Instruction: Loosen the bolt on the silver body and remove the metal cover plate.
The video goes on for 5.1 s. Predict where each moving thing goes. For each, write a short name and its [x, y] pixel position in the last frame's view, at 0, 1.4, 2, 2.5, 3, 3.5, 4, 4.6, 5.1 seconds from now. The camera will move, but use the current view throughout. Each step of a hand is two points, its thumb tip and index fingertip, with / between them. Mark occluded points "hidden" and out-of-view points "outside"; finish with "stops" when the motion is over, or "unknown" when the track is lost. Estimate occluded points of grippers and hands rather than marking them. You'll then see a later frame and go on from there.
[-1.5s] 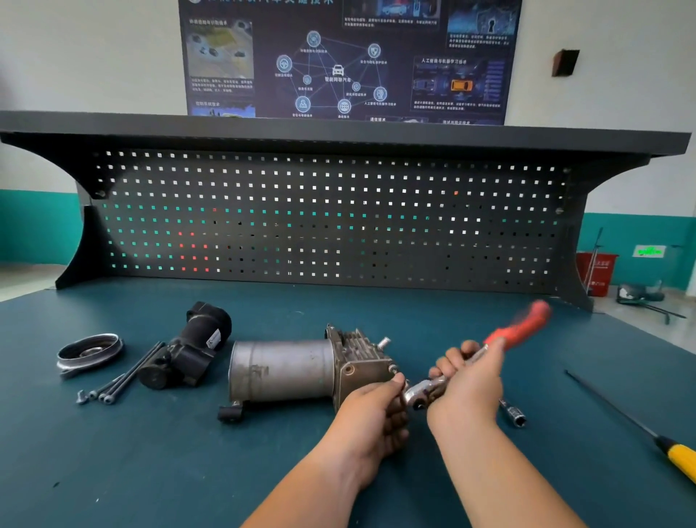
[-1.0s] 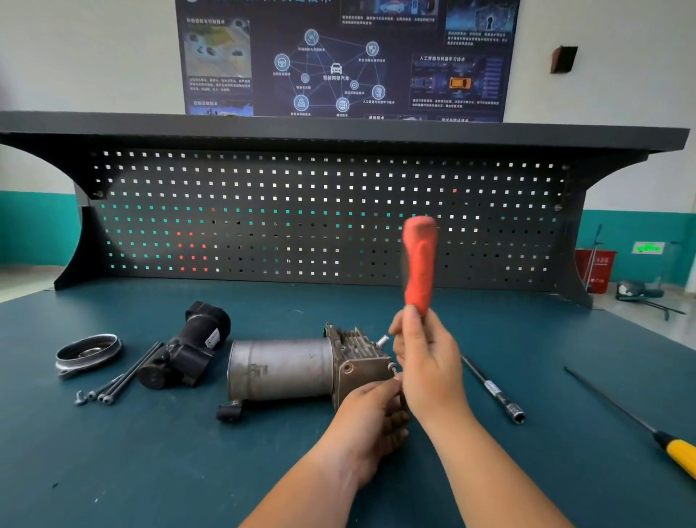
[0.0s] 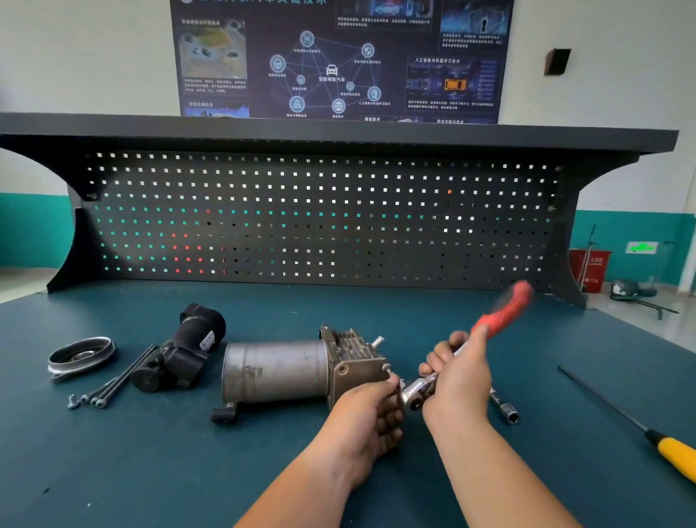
red-handled ratchet wrench: [478, 335] [357, 323] [479, 357] [317, 352] [482, 359] [320, 355] [481, 353] [324, 349] [478, 348]
left hand: [399, 376]/[405, 389] [395, 394]/[408, 391] [401, 376]/[403, 391] [362, 329]/[383, 325] [400, 374]/[403, 396] [373, 380]/[394, 380] [397, 372]/[395, 392] [366, 324]/[358, 328] [392, 375]/[398, 389]
right hand: [479, 323]/[455, 344] [352, 341]/[345, 353] [485, 339]/[460, 352] [318, 368]/[329, 359] [486, 339]/[454, 346] [317, 371]/[324, 360] [485, 335]/[455, 345] [319, 364]/[327, 354] [488, 330]/[454, 343]

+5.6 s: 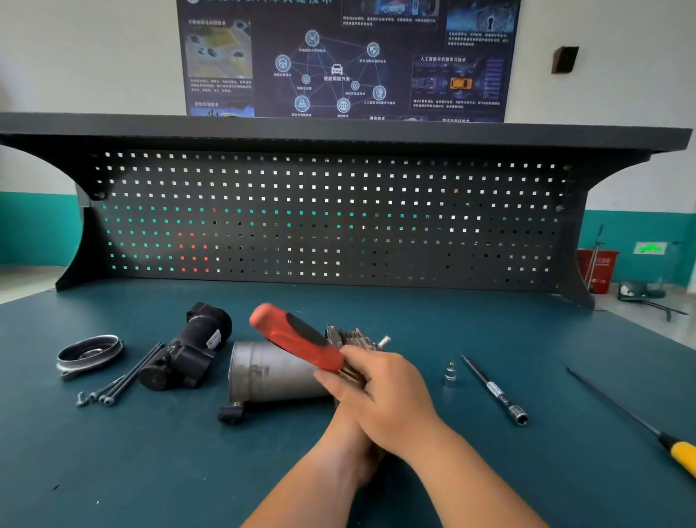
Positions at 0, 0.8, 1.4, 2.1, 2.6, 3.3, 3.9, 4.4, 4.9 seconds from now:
red-handled ratchet wrench: [324, 356] [485, 339] [354, 331] [486, 351] [339, 349] [486, 365] [354, 340] [464, 315] [467, 309]
right hand: [324, 370]/[331, 358] [488, 325]/[462, 345] [348, 350]/[346, 359] [493, 335]/[466, 350] [336, 367]/[338, 359] [489, 351]/[469, 365] [348, 353]/[351, 363] [449, 310]/[423, 344] [465, 298]/[441, 329]

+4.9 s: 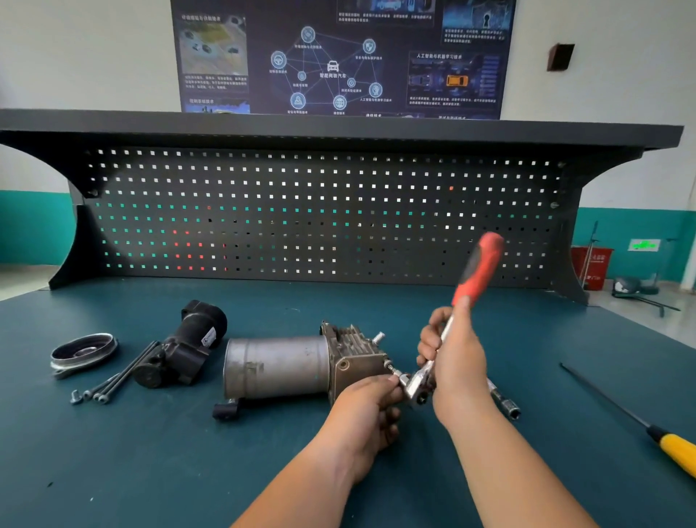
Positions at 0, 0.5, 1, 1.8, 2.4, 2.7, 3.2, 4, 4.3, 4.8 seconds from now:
red-handled ratchet wrench: [460, 305] [416, 299] [463, 307] [482, 355] [327, 351] [409, 297] [478, 330] [479, 350] [473, 314] [381, 303]
left hand: [397, 381]/[403, 386] [395, 383]/[401, 389] [406, 381]/[412, 387] [401, 374]/[408, 381] [391, 370]/[401, 378] [394, 387]/[392, 389] [402, 375]/[403, 389] [398, 368]/[393, 382] [401, 371]/[398, 391] [386, 397]/[393, 392]
right hand: [458, 294]/[434, 325] [402, 297]/[395, 338] [457, 298]/[436, 331] [491, 337]/[460, 358] [325, 367]/[330, 374] [401, 300]/[389, 310] [486, 319]/[455, 333] [503, 329]/[468, 343] [475, 305]/[449, 323] [373, 305]/[372, 336]

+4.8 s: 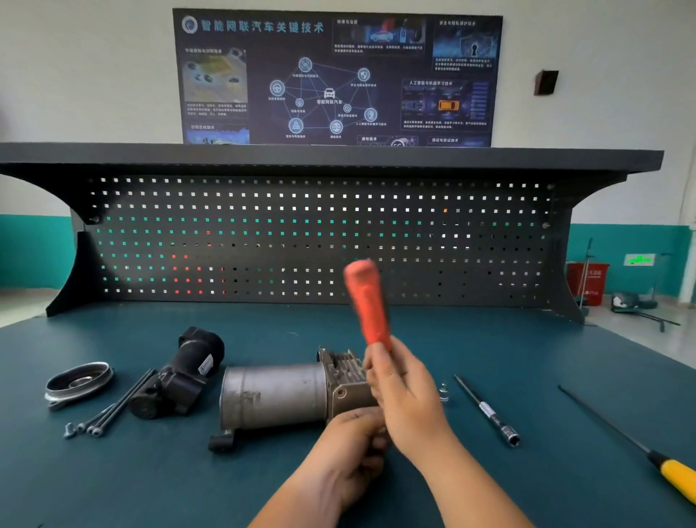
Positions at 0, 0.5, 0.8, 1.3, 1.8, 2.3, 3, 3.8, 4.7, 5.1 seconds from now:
red-handled ratchet wrench: [376, 332] [468, 343] [323, 376] [475, 388] [332, 369] [472, 380] [443, 330] [378, 336] [352, 353] [477, 383]
left hand: [384, 425]/[391, 422] [401, 405]/[402, 430] [380, 389]/[394, 394] [399, 403]/[401, 419] [401, 402]/[411, 401] [400, 408]/[399, 421] [395, 411]/[392, 431] [394, 428]/[398, 426] [380, 418]/[393, 420] [395, 398]/[403, 426]
right hand: [368, 334]/[368, 365] [470, 335]/[445, 354] [325, 388]/[329, 386] [489, 374]/[464, 384] [331, 379]/[337, 386] [487, 364]/[458, 371] [436, 327]/[412, 350] [368, 339]/[361, 362] [348, 370]/[341, 376] [488, 367]/[465, 378]

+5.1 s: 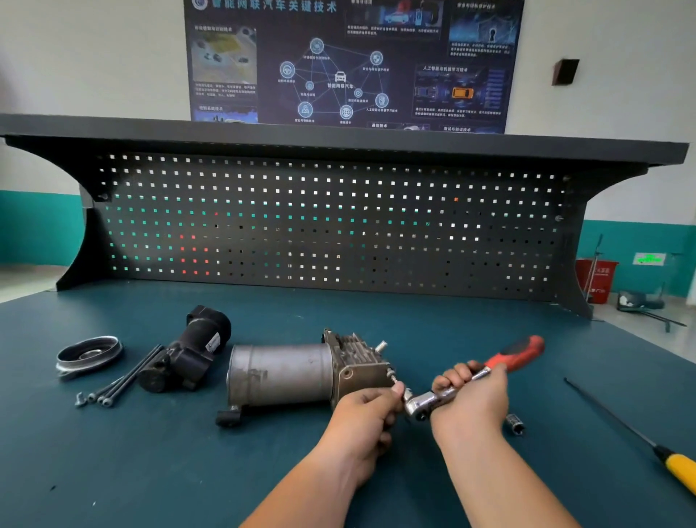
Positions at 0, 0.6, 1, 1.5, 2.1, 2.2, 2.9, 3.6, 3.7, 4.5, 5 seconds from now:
red-handled ratchet wrench: [485, 370] [484, 357] [483, 354] [470, 336] [469, 333] [467, 330] [399, 315] [463, 328] [439, 319] [469, 342] [424, 315]
silver compressor body with cover plate: [308, 373] [306, 376] [304, 377] [283, 397] [290, 394] stops
left hand: [401, 382]/[409, 409] [389, 370]/[394, 342] [389, 388]/[386, 352] [383, 401]/[376, 365] [385, 393]/[388, 429] [401, 392]/[406, 426] [402, 418]/[398, 433] [408, 388]/[396, 420] [409, 390]/[404, 426] [410, 394]/[398, 418] [409, 397]/[414, 424]
right hand: [496, 356]/[473, 365] [496, 342]/[471, 353] [494, 336]/[466, 349] [476, 317]/[454, 341] [472, 318]/[452, 338] [469, 316]/[449, 337] [394, 325]/[388, 358] [464, 315]/[446, 339] [438, 308]/[423, 343] [477, 322]/[456, 331] [412, 308]/[396, 323]

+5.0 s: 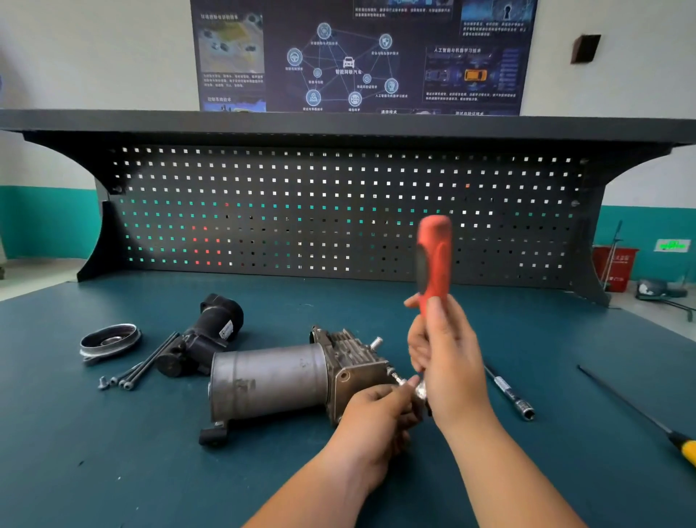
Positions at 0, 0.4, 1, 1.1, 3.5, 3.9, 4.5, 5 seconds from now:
red-handled ratchet wrench: [433, 299] [484, 338] [403, 311] [444, 300] [407, 315] [449, 307] [494, 339] [524, 464]
left hand: [418, 382]/[423, 407] [420, 378]/[415, 394] [418, 400]/[423, 404] [417, 386]/[421, 411] [416, 385]/[417, 400] [405, 374]/[414, 400] [386, 366]/[410, 372] [384, 365]/[399, 371]
right hand: [420, 292]/[405, 308] [495, 319]/[473, 327] [397, 314]/[380, 317] [433, 289]/[417, 306] [394, 324]/[380, 320] [446, 301]/[428, 311] [504, 312]/[482, 317] [500, 478]/[481, 432]

